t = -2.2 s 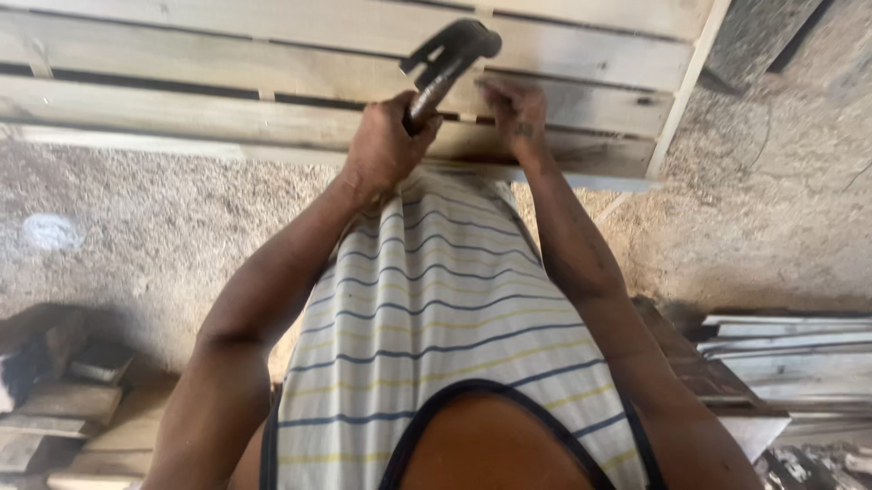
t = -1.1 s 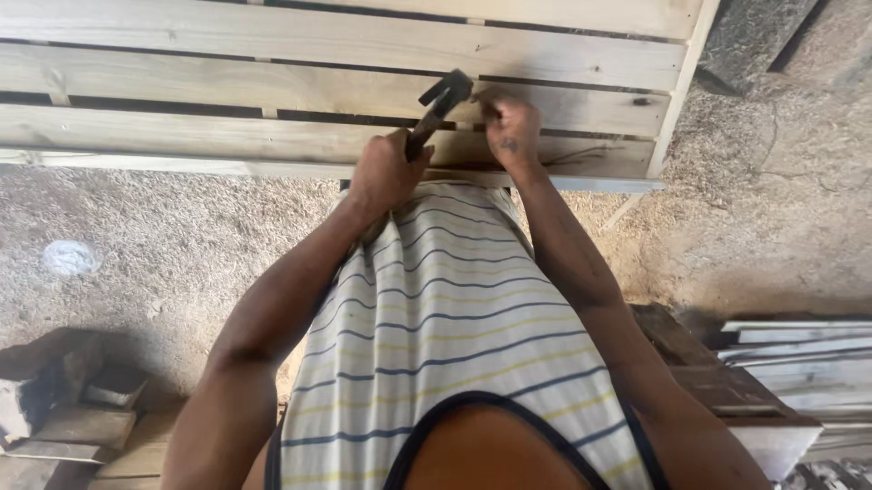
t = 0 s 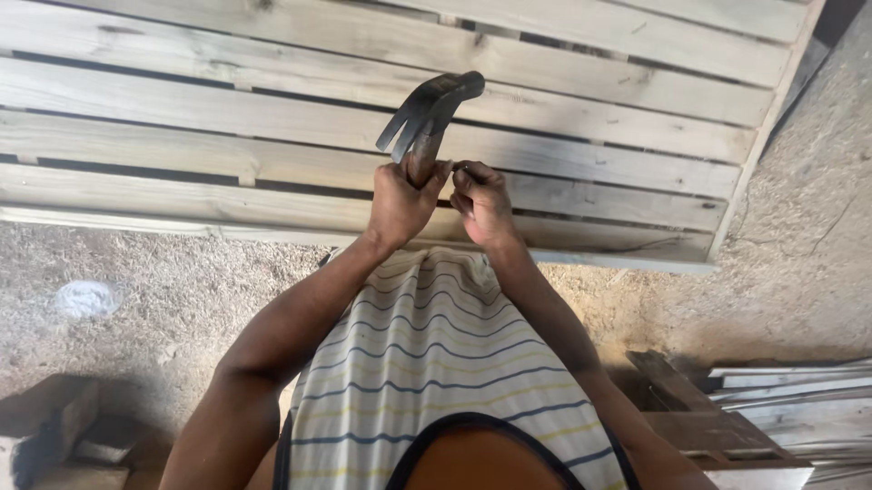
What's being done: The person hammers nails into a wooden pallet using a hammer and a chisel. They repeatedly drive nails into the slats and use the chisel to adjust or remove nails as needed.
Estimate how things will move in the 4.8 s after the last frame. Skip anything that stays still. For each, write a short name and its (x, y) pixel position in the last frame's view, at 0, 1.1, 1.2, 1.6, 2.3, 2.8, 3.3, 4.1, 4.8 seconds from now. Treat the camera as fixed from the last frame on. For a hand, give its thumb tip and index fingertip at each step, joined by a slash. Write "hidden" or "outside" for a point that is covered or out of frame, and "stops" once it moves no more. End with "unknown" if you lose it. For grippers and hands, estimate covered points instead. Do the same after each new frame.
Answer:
claw hammer: (428, 131) (423, 9) (427, 8) (415, 32) (392, 60) (401, 65) (424, 45) (434, 80) (395, 108)
left hand: (447, 163)/(439, 166) (437, 19)/(415, 29) (437, 16)/(417, 21) (427, 61)/(416, 72) (414, 105)/(399, 127) (421, 95)/(406, 111) (434, 71)/(413, 83) (435, 126)/(422, 122) (403, 148)/(389, 154)

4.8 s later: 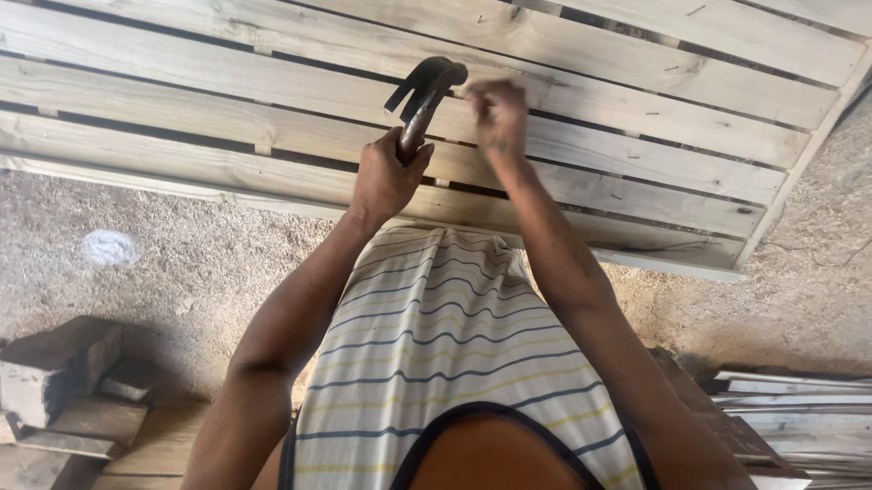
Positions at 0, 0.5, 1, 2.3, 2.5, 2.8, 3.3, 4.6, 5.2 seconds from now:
claw hammer: (424, 106) (437, 93) (451, 91) (426, 144) (428, 143) (432, 141) (419, 130) (469, 165) (426, 119)
handful of nails: hidden hidden hidden hidden hidden hidden outside (457, 200) (460, 160)
left hand: (429, 148)/(415, 152) (438, 132)/(420, 138) (438, 132)/(424, 134) (420, 170)/(405, 163) (423, 168)/(407, 161) (425, 169)/(411, 160) (434, 156)/(420, 169) (456, 191)/(443, 185) (446, 154)/(430, 163)
right hand: (471, 96)/(463, 94) (480, 66)/(469, 69) (482, 82)/(468, 76) outside outside outside outside (468, 159)/(446, 184) (461, 150)/(454, 146)

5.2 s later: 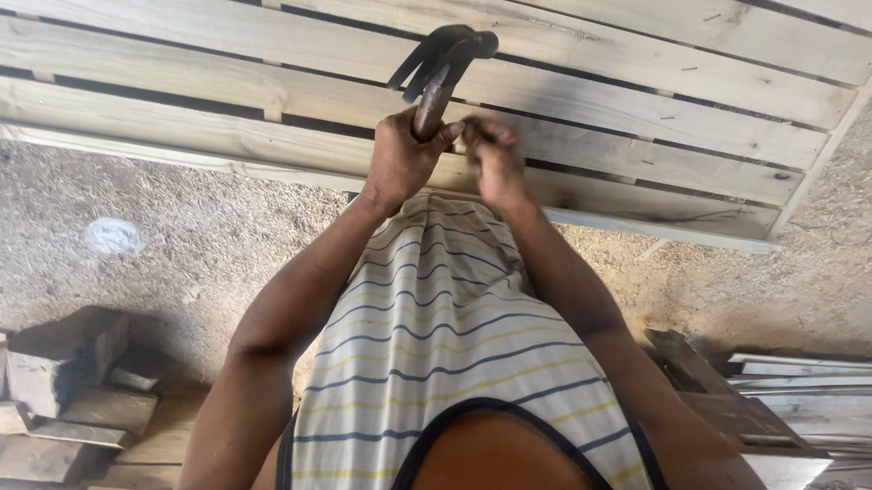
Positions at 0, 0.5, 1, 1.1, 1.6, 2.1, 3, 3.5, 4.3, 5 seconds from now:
claw hammer: (437, 84) (441, 99) (464, 78) (451, 90) (447, 87) (430, 95) (436, 133) (452, 110) (451, 53) outside
handful of nails: (471, 133) hidden hidden hidden hidden (454, 142) hidden hidden hidden hidden
left hand: (459, 124)/(441, 135) (452, 122)/(426, 129) (457, 116)/(438, 116) (455, 116)/(436, 123) (451, 132)/(446, 129) (440, 133)/(427, 142) (430, 160)/(415, 149) (446, 153)/(433, 153) (447, 106)/(445, 104) (425, 35)/(418, 51)
right hand: (473, 122)/(465, 118) (485, 65)/(482, 62) (491, 68)/(491, 79) (490, 63)/(483, 71) (477, 95)/(436, 129) (446, 137)/(441, 134) (466, 98)/(461, 104) (477, 111)/(459, 132) (467, 68)/(429, 98) (437, 60)/(435, 71)

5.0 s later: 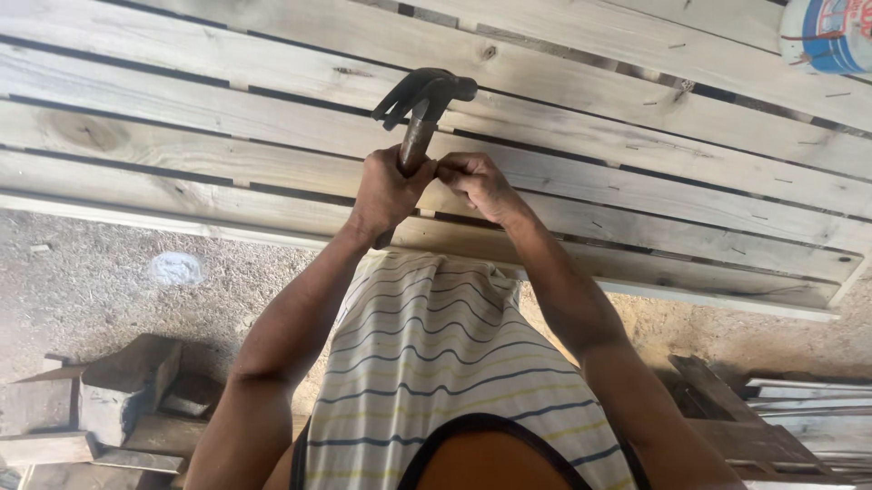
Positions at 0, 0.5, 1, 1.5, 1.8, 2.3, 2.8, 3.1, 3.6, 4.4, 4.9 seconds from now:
claw hammer: (421, 125) (411, 39) (440, 0) outside (433, 60) (426, 61) outside (436, 77) (416, 130) (423, 87) (459, 72)
left hand: (430, 160)/(424, 170) (431, 83)/(416, 96) (448, 33)/(428, 47) (462, 13)/(439, 34) (438, 105)/(420, 119) (433, 100)/(414, 112) (471, 19)/(444, 30) (447, 119)/(433, 121) (430, 167)/(426, 171) (437, 119)/(424, 133) (462, 93)/(438, 99)
right hand: (441, 167)/(440, 175) (483, 3)/(481, 8) outside outside (503, 50)/(501, 45) outside outside/(504, 3) (482, 76)/(446, 107) (440, 141)/(419, 168) (482, 46)/(480, 44) (485, 39)/(488, 49)

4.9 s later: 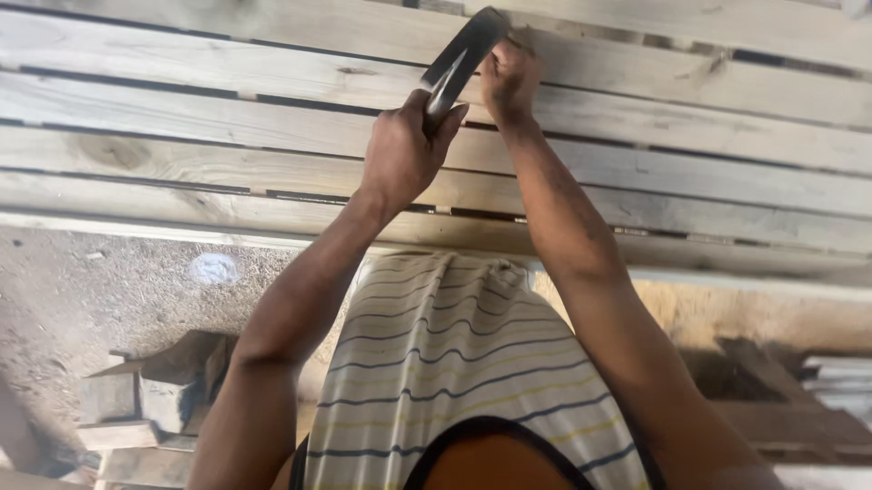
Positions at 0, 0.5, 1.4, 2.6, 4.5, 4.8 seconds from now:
claw hammer: (455, 72) (450, 99) (411, 133) (446, 121) (415, 157) (416, 156)
left hand: (459, 94)/(435, 101) (453, 147)/(439, 150) (429, 169)/(422, 181) (444, 143)/(423, 144) (429, 182)/(416, 196) (430, 182)/(417, 188)
right hand: (488, 30)/(492, 40) (518, 94)/(463, 74) (475, 113)/(473, 109) (484, 74)/(472, 75) unknown

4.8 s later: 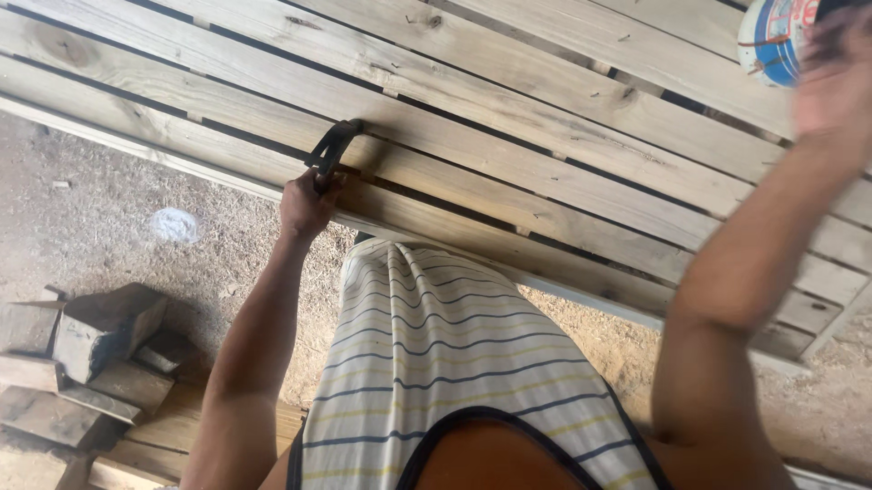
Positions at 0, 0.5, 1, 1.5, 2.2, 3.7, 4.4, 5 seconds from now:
claw hammer: (331, 151) (436, 126) (427, 140) (415, 128) (434, 125) (437, 128) (426, 153) (417, 157)
handful of nails: (826, 41) (495, 147) (460, 172) (458, 171) hidden (463, 167) hidden hidden
left hand: (341, 177)/(330, 182) (456, 156)/(448, 137) (440, 166)/(430, 161) (439, 157)/(431, 161) (436, 161)/(416, 152) (441, 155)/(422, 166) (422, 184)/(405, 183) (417, 181)/(400, 181)
right hand: (858, 30)/(866, 27) (495, 143)/(488, 146) (469, 169)/(463, 162) (449, 175)/(444, 170) (475, 109)/(478, 107) (449, 162)/(441, 157) (474, 143)/(467, 140) (458, 150)/(461, 146)

